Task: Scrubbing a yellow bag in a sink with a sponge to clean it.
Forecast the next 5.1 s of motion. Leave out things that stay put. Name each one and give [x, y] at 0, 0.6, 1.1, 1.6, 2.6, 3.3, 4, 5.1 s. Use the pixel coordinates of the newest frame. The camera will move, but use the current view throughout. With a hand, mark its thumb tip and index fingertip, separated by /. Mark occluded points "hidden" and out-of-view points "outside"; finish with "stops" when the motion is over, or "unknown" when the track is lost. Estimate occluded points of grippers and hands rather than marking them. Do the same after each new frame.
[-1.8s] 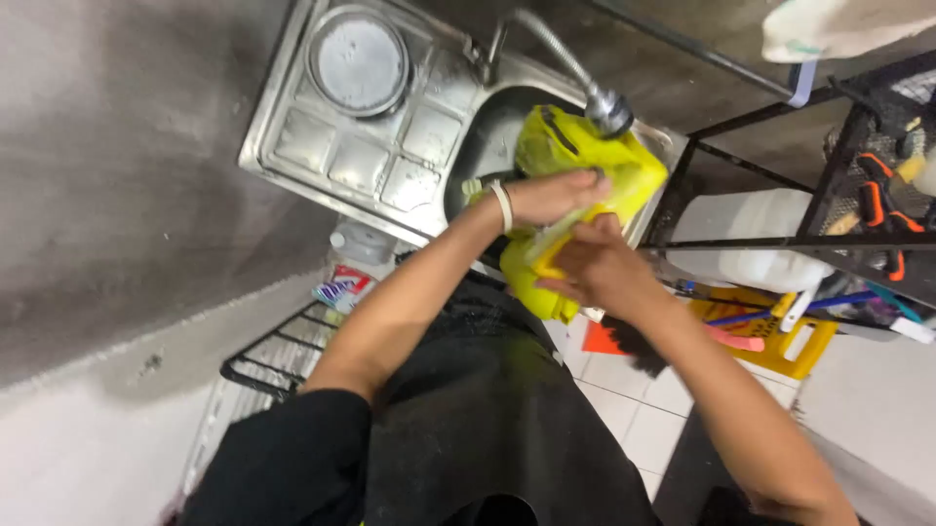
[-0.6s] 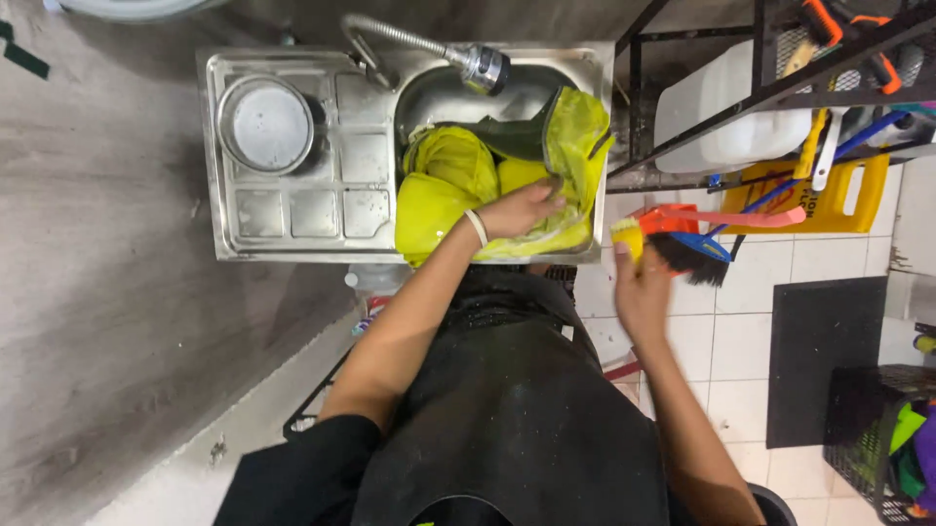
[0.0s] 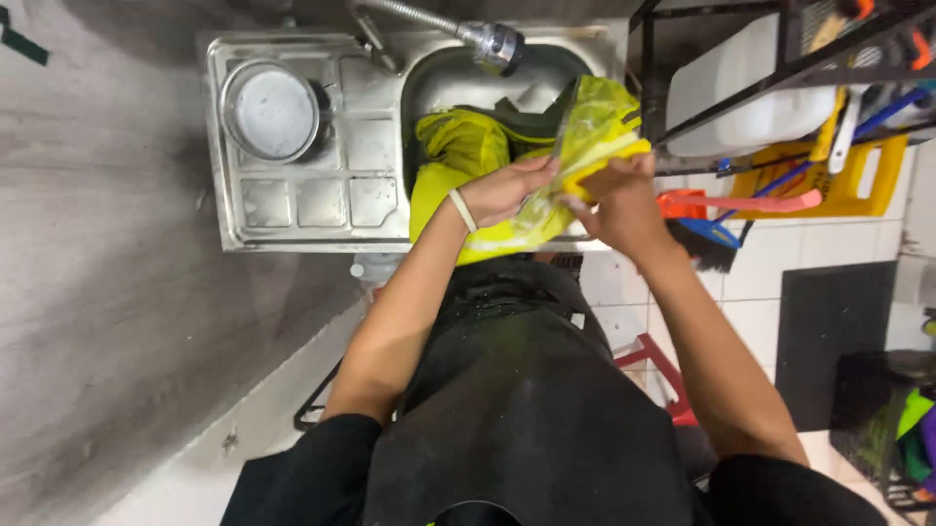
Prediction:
yellow backpack with olive straps: [519, 168] [529, 171] [537, 181] [531, 185] [543, 186] [571, 206] [584, 224] [621, 180]
yellow scrub brush: [603, 168] [591, 201] [623, 181] [599, 206] [602, 228] [647, 218] [686, 201] [725, 127]
left hand: [549, 170]/[557, 157] [571, 188]/[581, 172] [577, 163]/[591, 164] [581, 160]/[593, 162] [619, 145]/[622, 154] [620, 195]/[625, 200] [635, 154]/[643, 164] [700, 97]/[697, 115]
right hand: [565, 204]/[578, 188] [562, 248]/[568, 228] [594, 277]/[606, 219] [564, 265]/[575, 238] [575, 265]/[587, 249] [624, 223]/[639, 222] [688, 202]/[675, 204] [657, 180]/[675, 165]

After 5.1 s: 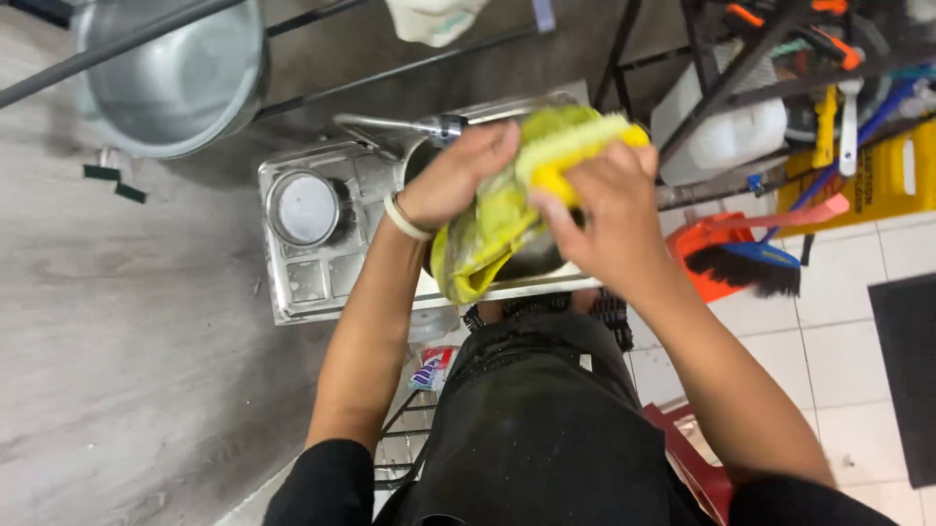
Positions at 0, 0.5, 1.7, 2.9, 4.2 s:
yellow backpack with olive straps: [500, 212] [497, 236] [492, 251] [459, 261] [516, 234]
yellow scrub brush: [582, 153] [496, 294] [541, 206] [272, 238] [577, 272]
left hand: [531, 138]/[555, 149] [524, 238]/[521, 270] [471, 277]/[485, 279] [520, 278]/[540, 278] [572, 248]/[562, 242]
right hand: [537, 206]/[556, 191] [469, 336]/[490, 326] [544, 204]/[539, 199] [313, 222]/[309, 209] [574, 297]/[589, 280]

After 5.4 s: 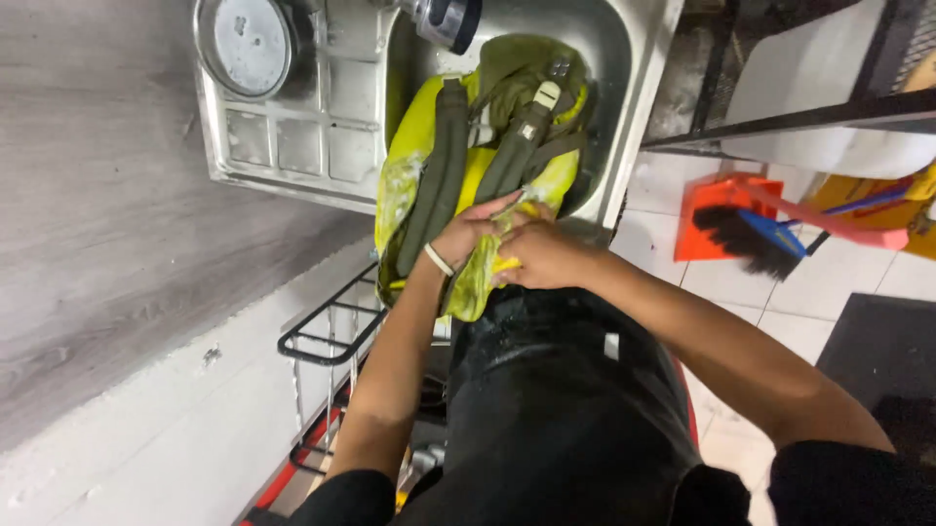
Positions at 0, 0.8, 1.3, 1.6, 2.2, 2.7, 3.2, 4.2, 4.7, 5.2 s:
yellow backpack with olive straps: [480, 168] [472, 176] [464, 172] [449, 187] [450, 186] [443, 215] [438, 212] [439, 207] [397, 218] [391, 206]
yellow scrub brush: [512, 245] [579, 171] [522, 200] [461, 233] [439, 240] [483, 178] [384, 288] [380, 277] [330, 306] [476, 161]
left hand: [503, 228]/[518, 193] [493, 279]/[480, 239] [442, 177]/[452, 161] [457, 183]/[473, 174] [442, 142]/[453, 143] [405, 250]/[404, 189] [362, 212]/[428, 185] [355, 168]/[414, 149] [351, 163]/[413, 136] [400, 207]/[397, 118]
right hand: [492, 285]/[507, 270] [549, 185]/[571, 187] [481, 232]/[504, 214] [409, 285]/[429, 238] [385, 287]/[416, 264] [454, 183]/[477, 192] [357, 348]/[385, 330] [347, 345]/[373, 314] [298, 365]/[332, 339] [430, 213]/[473, 189]

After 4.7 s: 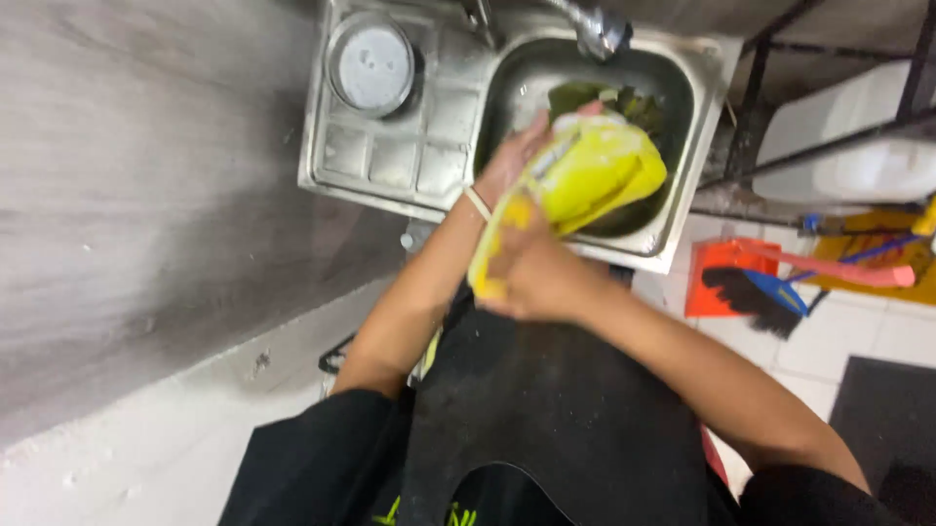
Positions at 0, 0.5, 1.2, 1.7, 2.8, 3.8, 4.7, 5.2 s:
yellow backpack with olive straps: [582, 168] [567, 164] [599, 153] [590, 160] [603, 159] [564, 174] [580, 174] [557, 177]
yellow scrub brush: [500, 245] [653, 128] [559, 208] [535, 226] [561, 217] [632, 145] [570, 181] [580, 136]
left hand: [587, 104]/[595, 110] [596, 153]/[578, 98] [583, 134]/[596, 139] [580, 131]/[592, 139] [603, 155]/[602, 134] [570, 141]/[576, 147] [555, 170]/[564, 155] [527, 139]/[543, 142]
right hand: [466, 295]/[491, 280] [602, 170]/[639, 154] [526, 241]/[542, 223] [502, 283]/[530, 266] [546, 212]/[577, 194] [577, 172]/[604, 173] [541, 210]/[564, 193] [550, 155]/[568, 140]

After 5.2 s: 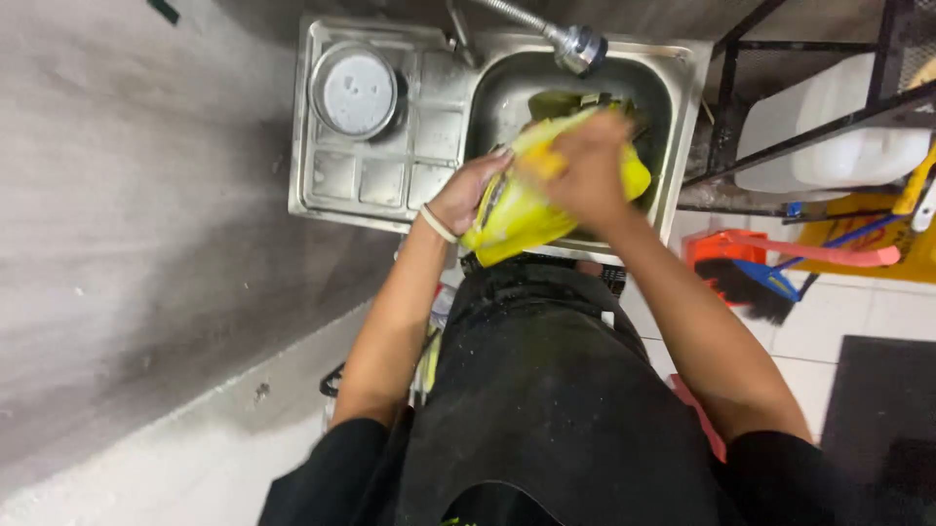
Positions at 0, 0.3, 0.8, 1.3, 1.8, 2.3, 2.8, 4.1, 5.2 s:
yellow backpack with olive straps: [544, 187] [530, 195] [471, 180] [491, 153] [511, 127] [539, 136] [525, 135] [578, 148] [611, 143]
yellow scrub brush: [563, 146] [561, 190] [365, 100] [319, 87] [505, 158] [516, 185] [494, 183] [580, 193] [578, 145]
left hand: [512, 153]/[527, 155] [488, 251]/[454, 173] [454, 191]/[437, 182] [467, 214]/[462, 197] [485, 143]/[486, 135] [494, 145]/[516, 138] [499, 154]/[520, 152] [547, 166]/[550, 164] [536, 125]/[566, 134]
right hand: [535, 167]/[552, 151] [561, 182]/[569, 201] [370, 99]/[381, 95] [318, 83]/[332, 82] [491, 183]/[511, 165] [515, 194]/[523, 186] [469, 240]/[490, 213] [549, 223]/[556, 216] [566, 176]/[567, 174]

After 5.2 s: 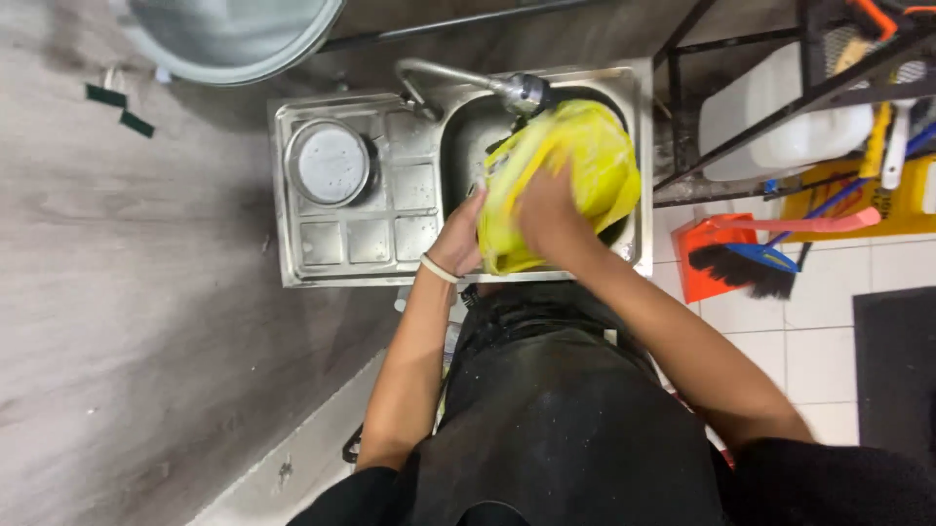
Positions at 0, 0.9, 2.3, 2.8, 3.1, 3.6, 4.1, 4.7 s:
yellow backpack with olive straps: [563, 178] [530, 180] [507, 188] [522, 174] [518, 179] [476, 172] [466, 193] [413, 192]
yellow scrub brush: [538, 178] [482, 246] [614, 146] [635, 122] [628, 163] [606, 208] [375, 172] [303, 181]
left hand: [490, 175]/[521, 176] [489, 164]/[522, 174] [383, 223]/[375, 197] [457, 199]/[454, 192] [478, 228]/[456, 218] [404, 231]/[404, 224] [420, 259]/[428, 248] [426, 241]/[429, 231]
right hand: [534, 209]/[535, 206] [472, 298]/[480, 277] [588, 181]/[596, 150] [604, 139]/[622, 127] [610, 178]/[623, 172] [607, 218]/[618, 209] [361, 160]/[371, 152] [302, 186]/[304, 170]

